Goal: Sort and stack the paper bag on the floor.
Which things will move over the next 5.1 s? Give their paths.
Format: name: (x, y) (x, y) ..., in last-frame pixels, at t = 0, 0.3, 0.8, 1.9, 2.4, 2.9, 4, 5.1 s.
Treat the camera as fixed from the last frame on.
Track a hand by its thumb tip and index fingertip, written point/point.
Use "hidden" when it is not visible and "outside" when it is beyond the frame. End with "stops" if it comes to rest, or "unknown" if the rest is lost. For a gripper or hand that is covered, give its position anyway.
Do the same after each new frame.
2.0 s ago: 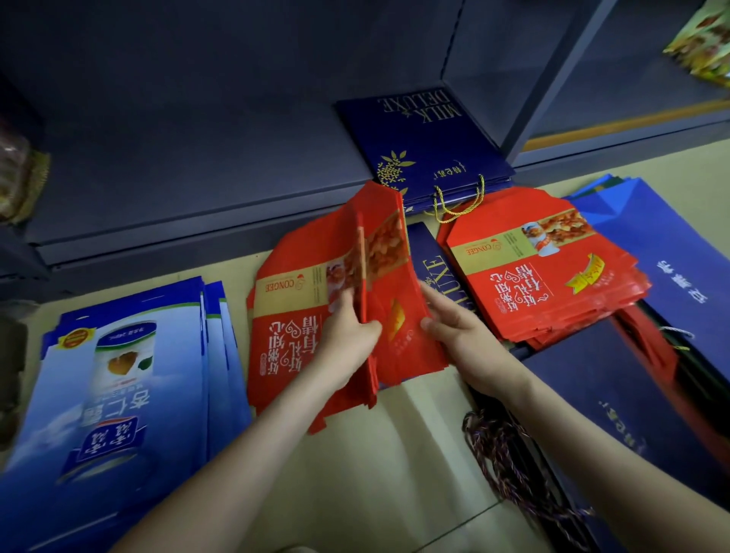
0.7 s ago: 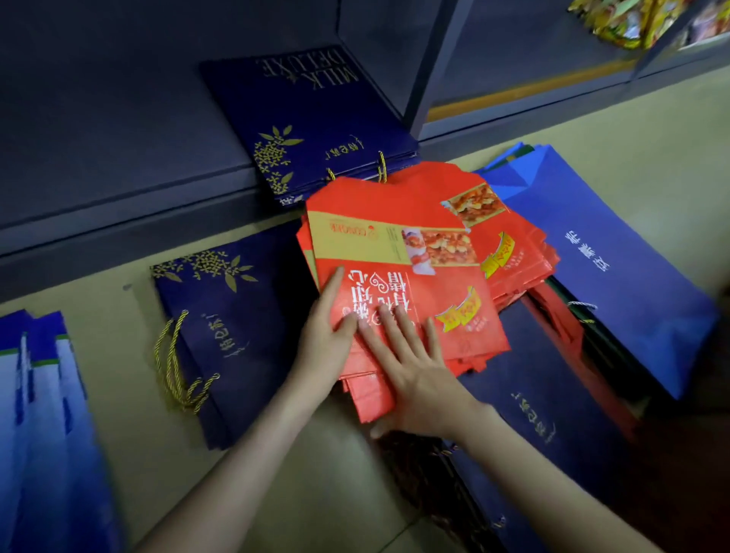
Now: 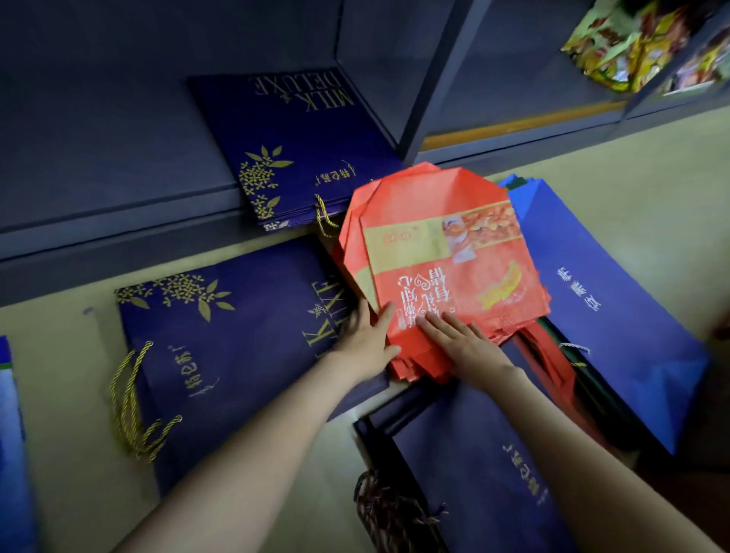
red congee bag stack: (451, 265) (467, 259) (452, 265) (466, 270) (436, 277) stops
navy Milk Deluxe bag stack: (294, 143) (294, 143) (294, 143) (294, 143) (300, 140) (274, 182) (298, 274) (194, 422)
left hand: (397, 346)/(390, 301) (319, 286)/(327, 231) (366, 308)/(347, 269) (274, 259)/(298, 205) (264, 221)/(278, 174) (204, 273)/(220, 256) (194, 350)/(178, 308) (59, 526)/(25, 414)
right hand: (456, 355)/(424, 310) (451, 363)/(432, 305) (402, 330)/(401, 286) (407, 335)/(426, 287) (393, 330)/(388, 292) (307, 276)/(356, 200) (318, 334)/(277, 300) (292, 443)/(324, 378)

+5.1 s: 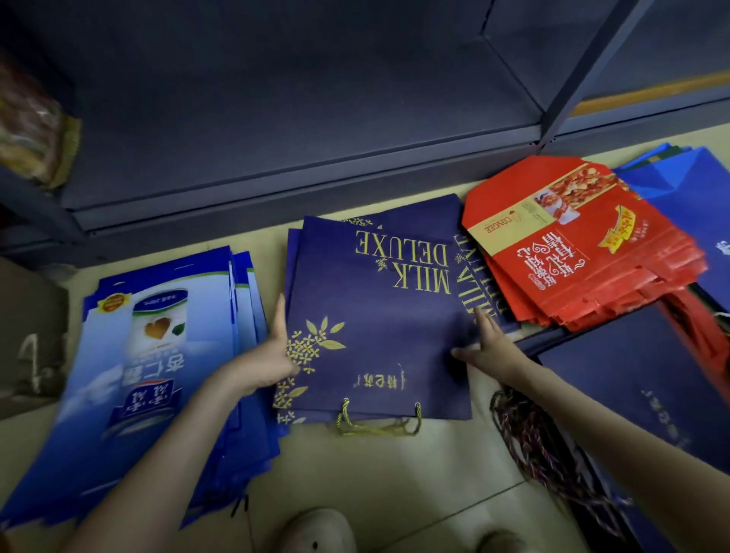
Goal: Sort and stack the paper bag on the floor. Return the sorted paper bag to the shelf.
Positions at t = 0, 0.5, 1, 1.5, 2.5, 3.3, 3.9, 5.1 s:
navy Milk Deluxe bag stack: (379, 319) (392, 317) (408, 292) (426, 288) (423, 277) (360, 286) (359, 289) (425, 256)
left hand: (302, 366)/(282, 293) (322, 310)/(310, 263) (360, 306)/(296, 295) (373, 321)/(329, 273) (386, 340)/(372, 288) (379, 361)/(352, 287) (394, 361)/(391, 312) (433, 224)/(446, 143)
right hand: (445, 350)/(467, 309) (460, 331)/(469, 310) (461, 339)/(454, 335) (438, 378)/(423, 306) (438, 395)/(412, 315) (414, 321)/(445, 267) (430, 320)/(438, 303) (546, 205)/(514, 170)

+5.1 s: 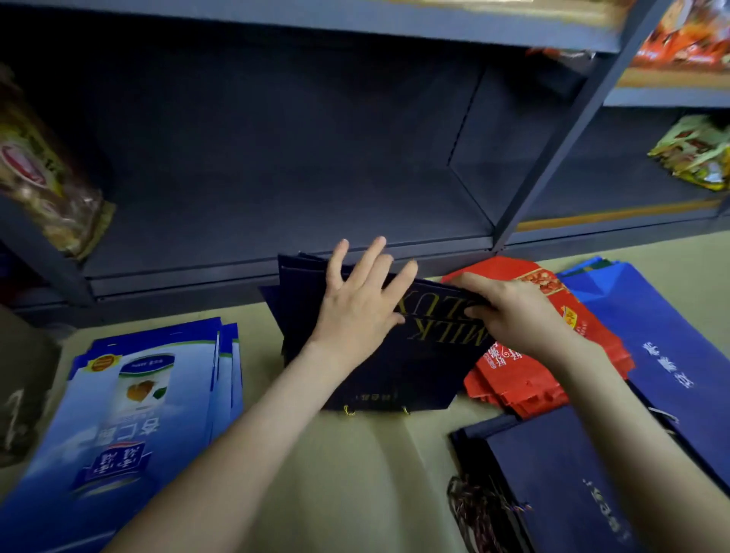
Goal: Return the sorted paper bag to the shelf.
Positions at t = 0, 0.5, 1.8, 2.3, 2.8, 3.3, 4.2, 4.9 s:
navy Milk Deluxe bag stack: (382, 342) (388, 352) (373, 343) (380, 327) (409, 325) (406, 325) (414, 298) (375, 326)
left hand: (390, 316)/(398, 260) (400, 313)/(391, 283) (408, 298)/(396, 272) (371, 285)/(358, 285) (327, 348)/(312, 321) (356, 324)/(328, 306) (373, 314)/(348, 306) (341, 338)/(306, 295)
right hand: (473, 309)/(448, 283) (468, 322)/(482, 270) (448, 315)/(466, 272) (447, 287)/(462, 274) (384, 316)/(392, 300) (417, 324)/(423, 283) (445, 303)/(518, 230) (377, 325)/(382, 260)

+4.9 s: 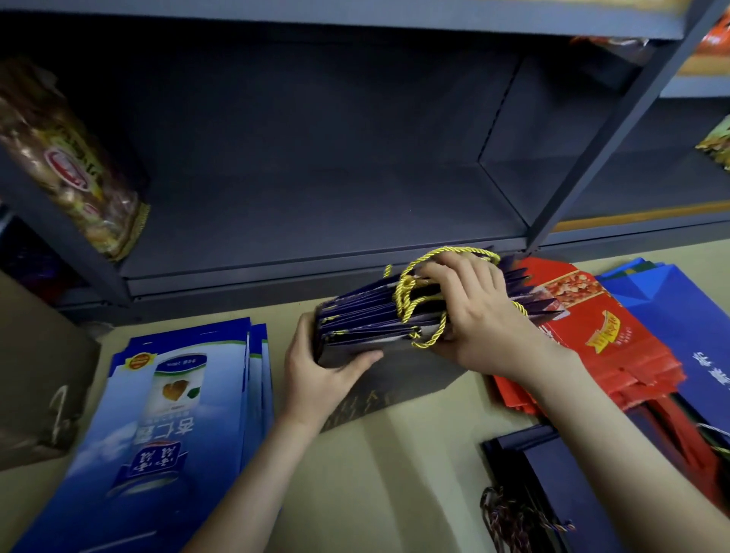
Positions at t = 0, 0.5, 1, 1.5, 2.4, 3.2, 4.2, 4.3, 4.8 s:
navy Milk Deluxe bag stack: (416, 336) (424, 346) (417, 290) (333, 232) (290, 239) (207, 216) stops
light blue almond drink bag stack: (160, 433) (160, 433) (160, 433) (160, 433) (160, 433) (160, 433) (238, 428) (273, 425) (347, 418)
left hand: (382, 348)/(345, 303) (380, 373)/(370, 340) (406, 278)/(386, 222) (380, 289)/(371, 247) (257, 290)/(268, 271) (184, 276)/(184, 240) (224, 422)/(174, 392) (254, 422)/(206, 389) (319, 404)/(293, 400)
right hand: (417, 335)/(423, 266) (421, 355)/(371, 294) (447, 298)/(438, 260) (384, 242)/(394, 233) (347, 290)/(324, 252) (251, 271)/(224, 235) (276, 428)/(305, 365) (306, 426)/(334, 365) (376, 398)/(385, 387)

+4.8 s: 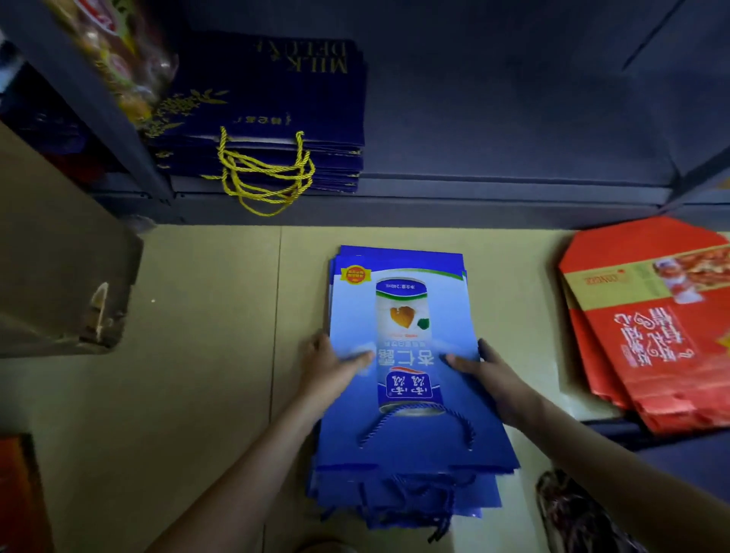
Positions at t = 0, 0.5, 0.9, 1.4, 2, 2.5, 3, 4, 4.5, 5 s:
red congee bag stack: (656, 319) (656, 319) (656, 319) (656, 319) (656, 319) (656, 319) (656, 319) (656, 319) (656, 319) (671, 331)
light blue almond drink bag stack: (407, 374) (425, 378) (448, 326) (446, 216) (453, 174) (438, 150) (439, 151) (432, 152) (430, 143) (425, 142)
left hand: (376, 351)/(344, 339) (393, 363)/(366, 330) (403, 318)/(395, 264) (407, 192)/(391, 155) (413, 162)/(402, 140) (460, 218)/(436, 168) (456, 279)/(494, 258) (409, 240)/(445, 221) (404, 230)/(431, 148) (549, 350)/(615, 304)
right hand: (445, 359)/(452, 345) (458, 383)/(465, 353) (489, 340)/(505, 293) (463, 215)/(502, 156) (466, 241)/(444, 207) (467, 269)/(483, 187) (547, 357)/(580, 280) (461, 259)/(435, 221) (476, 229)/(473, 174) (582, 405)/(623, 334)

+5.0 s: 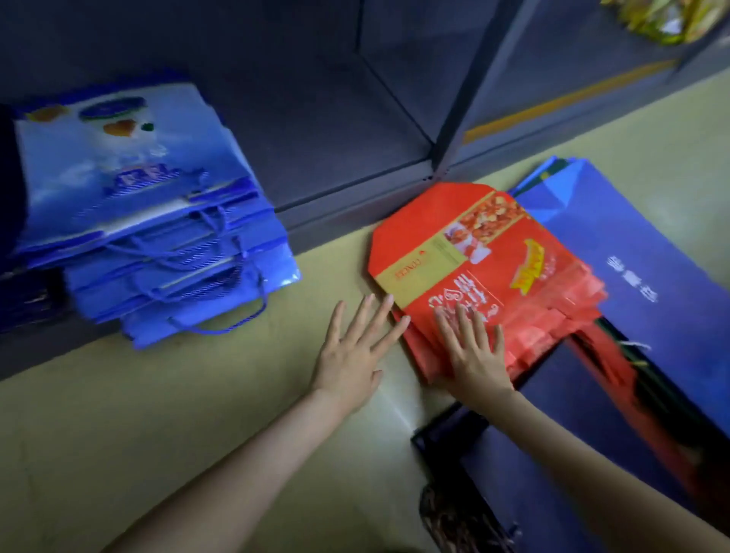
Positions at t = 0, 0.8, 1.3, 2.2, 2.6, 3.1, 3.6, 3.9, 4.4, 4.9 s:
red congee bag stack: (485, 279) (457, 279) (467, 279) (481, 260) (459, 264) (450, 232) (385, 257) (365, 270) (487, 209) (418, 55)
left hand: (376, 372)/(404, 307) (379, 345)/(399, 301) (400, 369)/(440, 324) (484, 327)/(494, 312) (425, 301)/(476, 270) (370, 324)/(370, 277) (225, 317)/(138, 185) (207, 283)/(177, 232) (258, 219)/(302, 207) (278, 34)/(294, 59)
right hand: (431, 402)/(437, 316) (426, 364)/(422, 334) (479, 367)/(459, 323) (496, 385)/(554, 307) (508, 334)/(545, 266) (454, 254)/(429, 244) (228, 267)/(225, 232) (287, 306)/(288, 240) (437, 185)/(443, 197) (405, 42)/(413, 53)

